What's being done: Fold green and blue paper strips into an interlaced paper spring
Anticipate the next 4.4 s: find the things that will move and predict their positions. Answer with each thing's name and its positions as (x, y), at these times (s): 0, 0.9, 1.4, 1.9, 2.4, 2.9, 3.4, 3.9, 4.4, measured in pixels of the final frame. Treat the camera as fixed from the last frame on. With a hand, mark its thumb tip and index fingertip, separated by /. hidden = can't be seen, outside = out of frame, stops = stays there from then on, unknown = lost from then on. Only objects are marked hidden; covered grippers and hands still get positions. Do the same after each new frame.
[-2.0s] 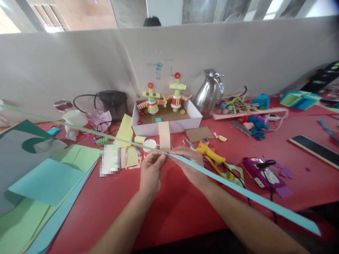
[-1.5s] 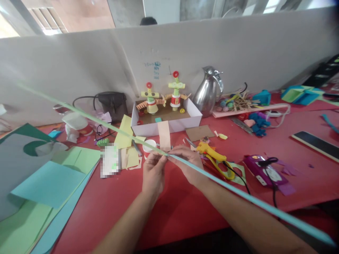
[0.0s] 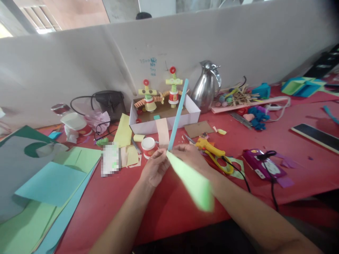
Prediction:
left hand: (168, 153)/(166, 152) (162, 149)/(162, 150) (167, 151)/(168, 151) (166, 151)/(166, 151) (164, 151)/(163, 151) (169, 154)/(166, 151) (167, 153)/(165, 151) (169, 154)/(167, 150) (166, 153)/(164, 151)
right hand: (167, 152)/(171, 153) (165, 154)/(163, 148) (168, 150)/(171, 156) (167, 150)/(167, 155) (163, 153)/(161, 154) (168, 150)/(168, 154) (169, 151)/(170, 155) (168, 152)/(169, 154) (166, 154)/(164, 155)

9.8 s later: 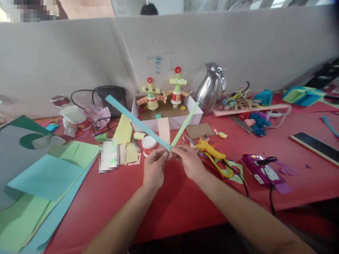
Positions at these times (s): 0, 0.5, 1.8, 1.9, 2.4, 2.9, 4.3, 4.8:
right hand: (171, 148)/(171, 151) (170, 150)/(171, 154) (170, 149)/(168, 148) (170, 150)/(168, 149) (170, 155)/(169, 156) (168, 153)/(164, 149) (170, 152)/(171, 153) (169, 149)/(170, 153)

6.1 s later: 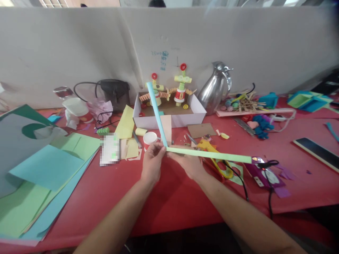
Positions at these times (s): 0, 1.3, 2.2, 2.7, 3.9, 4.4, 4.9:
right hand: (167, 152)/(167, 148) (170, 152)/(171, 147) (171, 150)/(171, 150) (172, 148)/(172, 148) (169, 149)/(168, 150) (170, 148)/(169, 147) (172, 144)/(169, 145)

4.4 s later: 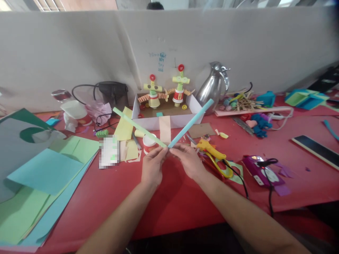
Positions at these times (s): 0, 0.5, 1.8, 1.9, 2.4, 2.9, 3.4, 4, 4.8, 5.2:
right hand: (169, 149)/(169, 148) (172, 145)/(169, 146) (172, 148)/(171, 150) (171, 148)/(170, 150) (170, 150)/(171, 150) (168, 151)/(166, 147) (170, 147)/(167, 145) (171, 153)/(169, 148) (183, 141)/(185, 145) (170, 150)/(169, 148)

